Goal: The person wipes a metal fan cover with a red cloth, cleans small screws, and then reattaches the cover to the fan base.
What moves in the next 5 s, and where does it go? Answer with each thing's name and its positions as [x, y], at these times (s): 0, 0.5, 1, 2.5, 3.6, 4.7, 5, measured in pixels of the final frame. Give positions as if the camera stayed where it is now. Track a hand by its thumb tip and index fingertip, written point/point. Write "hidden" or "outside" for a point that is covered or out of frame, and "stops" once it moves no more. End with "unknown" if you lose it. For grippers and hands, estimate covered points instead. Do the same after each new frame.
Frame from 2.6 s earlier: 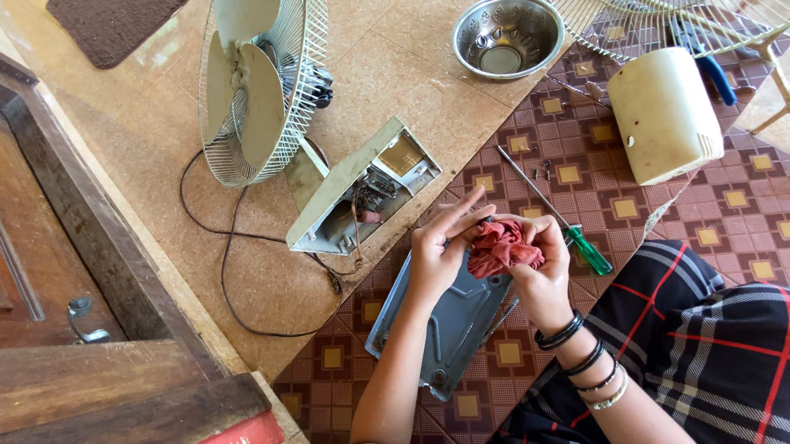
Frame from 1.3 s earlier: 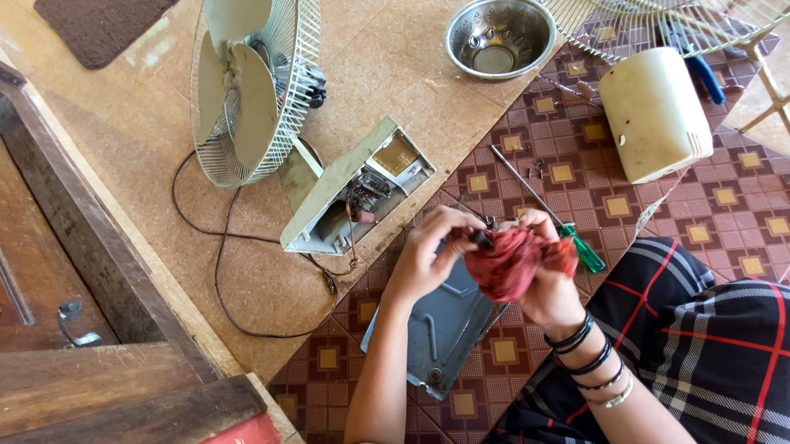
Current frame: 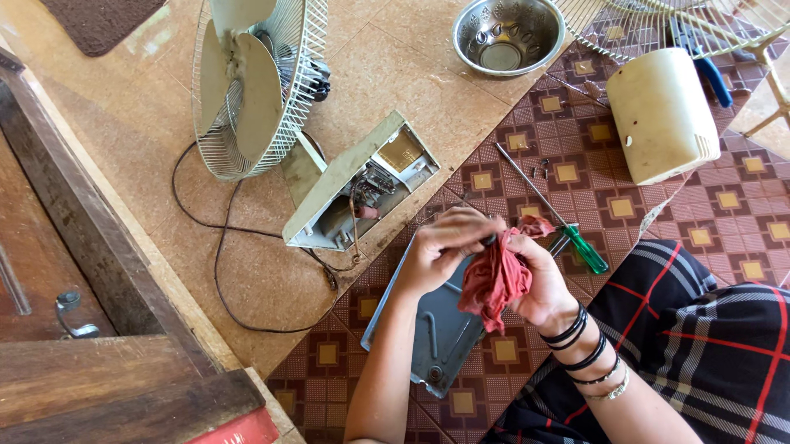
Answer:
red cloth: [496, 279] [505, 269] [523, 239] [575, 240] [525, 239] [521, 257] [523, 262]
left hand: [482, 245]/[495, 230] [477, 241]/[480, 222] [477, 242]/[480, 228] [474, 237]/[488, 223] [491, 230]/[493, 214] [493, 241]/[502, 224] [496, 241]/[507, 230]
right hand: [511, 237]/[495, 232] [517, 236]/[510, 230] [518, 225]/[520, 211] [576, 222]/[587, 207] [514, 236]/[514, 216] [507, 269]/[516, 225] [520, 259]/[517, 238]

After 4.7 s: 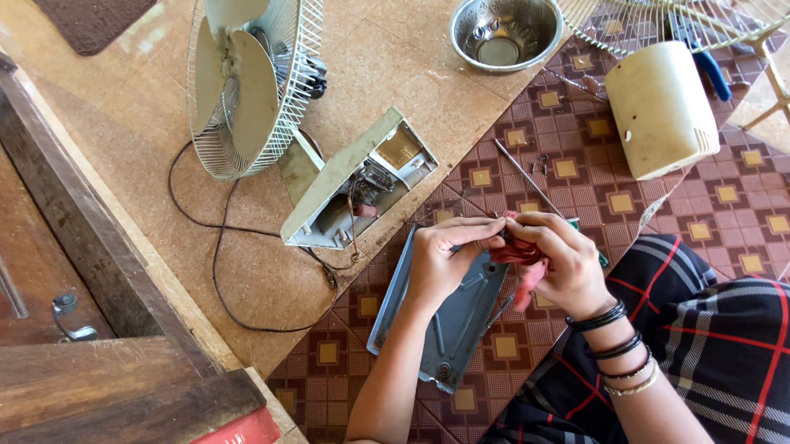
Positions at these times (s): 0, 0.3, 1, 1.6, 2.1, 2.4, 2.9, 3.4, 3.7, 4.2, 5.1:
red cloth: [518, 254] [520, 260] [501, 246] [431, 224] [409, 233] [429, 225] [438, 234] [442, 237] [451, 240] [449, 249] [526, 240]
small dark round cap: hidden hidden hidden hidden [383, 204] [394, 203] [401, 210] [413, 220] [403, 224] [419, 230] [433, 270]
left hand: [490, 239]/[499, 221] [493, 238]/[504, 227] [475, 231]/[484, 227] [404, 215]/[405, 197] [386, 208]/[385, 192] [395, 208]/[397, 192] [410, 214]/[410, 199] [412, 220]/[420, 210] [415, 219]/[418, 208] [420, 221]/[425, 212] [460, 262]/[453, 241]
right hand: [505, 267]/[513, 222] [517, 256]/[514, 235] [504, 223]/[497, 214] [429, 197]/[421, 194] [414, 222]/[415, 199] [412, 230]/[410, 211] [438, 223]/[443, 207] [439, 233]/[441, 213] [445, 241]/[447, 218] [447, 243]/[446, 222] [504, 223]/[518, 213]

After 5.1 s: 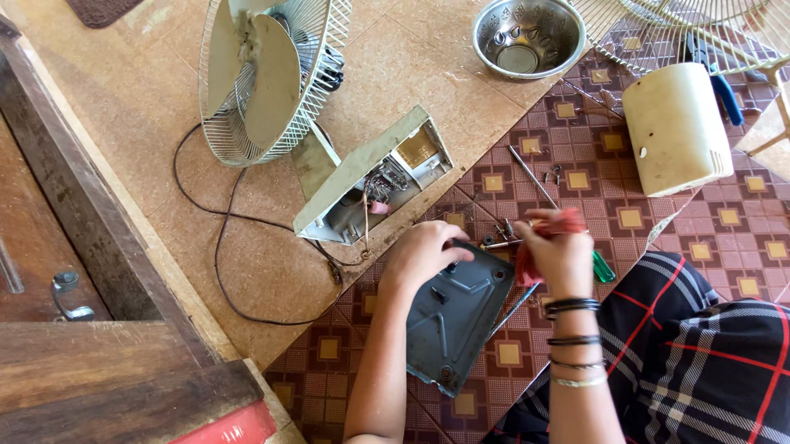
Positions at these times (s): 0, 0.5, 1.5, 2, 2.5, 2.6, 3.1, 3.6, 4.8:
red cloth: [538, 243] [526, 242] [499, 242] [517, 250] [502, 252] [490, 243] [482, 263] [479, 258] [503, 249]
left hand: [473, 260]/[466, 239] [480, 228]/[477, 213] [459, 239]/[480, 199] [484, 254]/[490, 216] [486, 234]/[480, 215] [476, 225]/[476, 212] [476, 233]/[475, 221] [460, 216]/[463, 206] [477, 224]/[482, 209]
right hand: [518, 224]/[532, 215] [510, 223]/[516, 219] [473, 233]/[487, 214] [487, 232]/[502, 236] [512, 218]/[517, 224] [501, 227]/[507, 218] [504, 235]/[502, 234] [469, 243]/[467, 218] [478, 235]/[486, 231]

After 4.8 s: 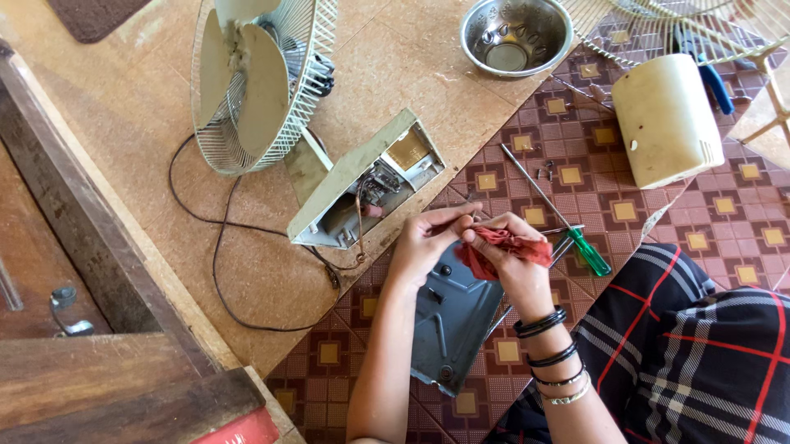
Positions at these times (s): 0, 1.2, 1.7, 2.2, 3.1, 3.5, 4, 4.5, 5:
red cloth: [496, 248] [600, 229] [559, 249] [529, 246] [525, 240] [513, 256] [535, 254] [535, 243] [500, 228]
short metal pin: hidden hidden hidden [450, 236] [466, 237] [475, 238] [469, 232] [461, 223] [457, 212]
left hand: [471, 224]/[475, 209] [463, 239]/[461, 207] [448, 270]/[455, 246] [450, 241]/[457, 227] [471, 235]/[475, 222] [462, 242]/[471, 234] [455, 242]/[456, 237] [445, 233]/[447, 226] [444, 226]/[450, 214]
right hand: [471, 235]/[479, 230] [608, 210]/[615, 201] [549, 224]/[548, 217] [505, 245]/[509, 232] [490, 242]/[487, 232] [493, 241]/[490, 232] [526, 225]/[524, 218] [508, 230]/[515, 223] [484, 240]/[500, 234]

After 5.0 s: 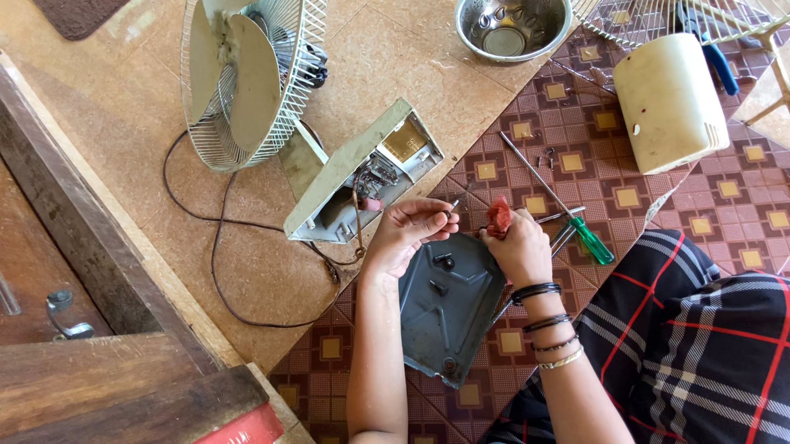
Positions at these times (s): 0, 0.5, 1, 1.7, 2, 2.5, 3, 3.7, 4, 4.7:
red cloth: [499, 218] [522, 232] [484, 246] [498, 273] [499, 270] [500, 261] [517, 251] [520, 247] [516, 250] [525, 237]
small dark round cap: [447, 263] [447, 263] [463, 252] [484, 239] [474, 240] [479, 232] [485, 222] [469, 226] [468, 221] [444, 214]
short metal pin: [453, 205] [460, 205] [450, 205] [469, 224] [446, 213] [461, 223] [467, 231] [471, 215] [472, 209] [451, 201]
left hand: [440, 219]/[446, 207] [443, 214]/[451, 203] [438, 216]/[443, 203] [468, 238]/[471, 218] [445, 229]/[444, 210] [447, 232]/[452, 221] [448, 242]/[452, 233] [464, 233]/[464, 215] [466, 224]/[464, 212] [445, 219]/[442, 209]
right hand: [483, 232]/[499, 225] [487, 231]/[483, 220] [455, 255]/[459, 252] [497, 233]/[488, 231] [488, 232]/[482, 236] [470, 251]/[471, 239] [495, 233]/[497, 216] [483, 235]/[482, 221] [478, 239]/[479, 221] [487, 237]/[491, 223]

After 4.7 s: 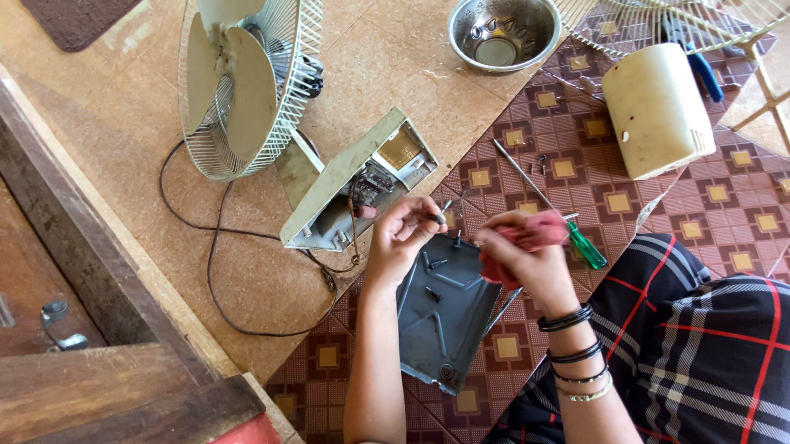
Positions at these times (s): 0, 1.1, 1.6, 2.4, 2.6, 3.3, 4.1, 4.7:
red cloth: [518, 242] [468, 286] [468, 286] [468, 286] [468, 286] [449, 293] [459, 258] [474, 267]
small dark round cap: [439, 220] [453, 242] [460, 244] [451, 256] [447, 259] [437, 268] hidden hidden
short metal pin: [446, 207] [462, 228] [470, 233] [458, 240] hidden hidden hidden hidden
small dark metal gear: hidden [501, 216] [481, 227] [475, 231] hidden hidden hidden hidden
left hand: [441, 225]/[438, 215] [454, 246]/[449, 234] [454, 249]/[453, 235] [447, 260]/[451, 250] [439, 270]/[445, 259] [427, 219]/[430, 210] [450, 228]/[446, 202] [462, 247]/[466, 225]
right hand: [482, 242]/[485, 228] [523, 210]/[514, 203] [505, 225]/[495, 212] [481, 239]/[477, 226] [480, 238]/[478, 226] [454, 296]/[458, 265] [455, 248]/[459, 218] [473, 252]/[479, 233]

